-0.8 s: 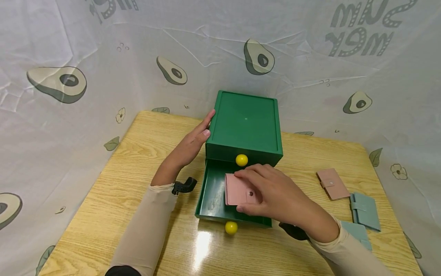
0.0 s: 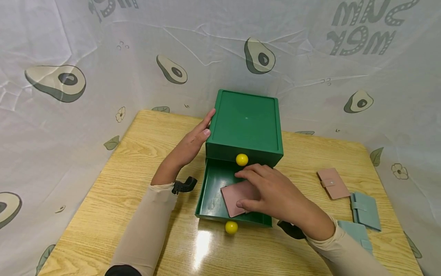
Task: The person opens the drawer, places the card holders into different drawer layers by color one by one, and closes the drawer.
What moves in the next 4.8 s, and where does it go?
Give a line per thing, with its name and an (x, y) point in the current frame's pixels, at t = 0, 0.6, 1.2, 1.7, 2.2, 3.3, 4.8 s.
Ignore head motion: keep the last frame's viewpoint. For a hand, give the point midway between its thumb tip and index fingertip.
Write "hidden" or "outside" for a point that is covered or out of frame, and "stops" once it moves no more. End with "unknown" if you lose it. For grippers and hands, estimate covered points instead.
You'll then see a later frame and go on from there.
pink card holder: (333, 184) (333, 184) (333, 184) (333, 184) (333, 184) (327, 178) (316, 172)
right hand: (232, 189) (239, 188) (270, 175) (296, 167) (315, 166) (319, 175) (305, 169)

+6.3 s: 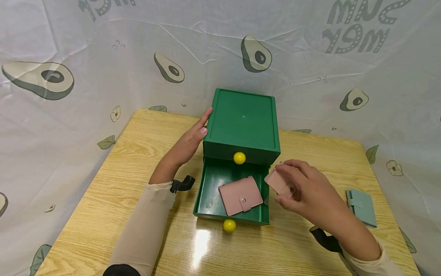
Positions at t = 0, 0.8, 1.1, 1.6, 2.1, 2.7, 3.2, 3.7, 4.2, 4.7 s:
pink card holder: (280, 182) (254, 188) (246, 188) (238, 189) (235, 189) (234, 201) stops
right hand: (270, 183) (246, 189) (238, 189) (229, 190) (227, 189) (231, 191) (224, 214) (217, 268) (214, 261) (215, 238)

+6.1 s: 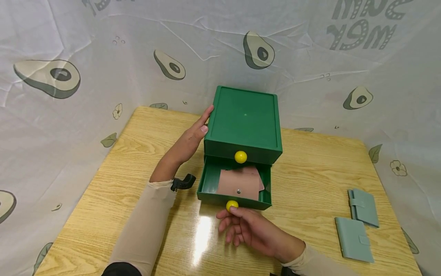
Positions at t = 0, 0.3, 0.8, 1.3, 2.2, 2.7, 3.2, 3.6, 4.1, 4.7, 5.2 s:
green drawer with yellow knob: (216, 186) (219, 179) (228, 169) (229, 164) stops
green drawer with yellow knob: hidden hidden hidden (223, 174) (228, 174) (228, 175) (233, 180) (232, 190) (231, 199) stops
right hand: (218, 212) (221, 196) (223, 176) (223, 173) (222, 181) (223, 180) (222, 192) (220, 211) (217, 232) (233, 264) (279, 227)

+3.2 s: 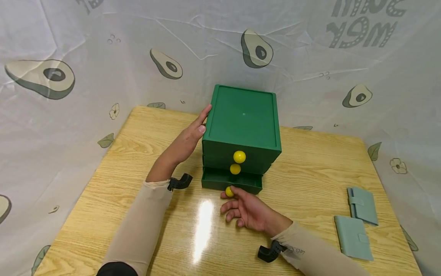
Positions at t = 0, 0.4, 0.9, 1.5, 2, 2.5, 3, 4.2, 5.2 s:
green drawer with yellow knob: (232, 180) (230, 190) (228, 198) (221, 198) stops
light blue card holder: (362, 205) (362, 205) (362, 205) (362, 205) (362, 205) (359, 201) (356, 197) (355, 196) (356, 193)
right hand: (221, 192) (219, 211) (216, 233) (232, 265) (278, 228) (326, 189) (349, 189) (349, 193) (348, 189)

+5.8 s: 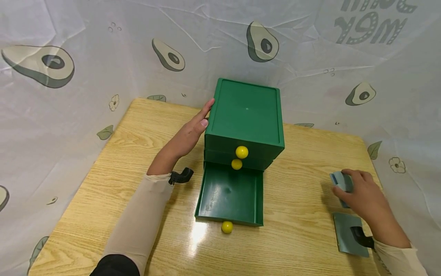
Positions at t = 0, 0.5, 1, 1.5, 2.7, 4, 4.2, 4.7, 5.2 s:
light blue card holder: (343, 183) (320, 181) (289, 186) (252, 193) (235, 195) (233, 199) (234, 199) (239, 198) (239, 198)
right hand: (333, 179) (307, 177) (276, 184) (241, 194) (224, 197) (225, 196) (225, 196) (230, 196) (251, 195)

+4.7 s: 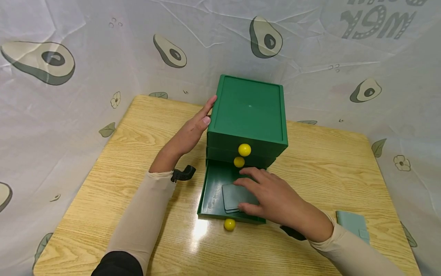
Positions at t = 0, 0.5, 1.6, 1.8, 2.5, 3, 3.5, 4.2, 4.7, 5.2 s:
light blue card holder: (354, 227) (354, 227) (354, 227) (349, 221) (349, 223) (348, 220) (342, 212) (318, 195) (289, 189) (259, 189)
right hand: (232, 195) (254, 193) (332, 207) (335, 211) (337, 213) (337, 214) (331, 204) (304, 189) (277, 183) (246, 186)

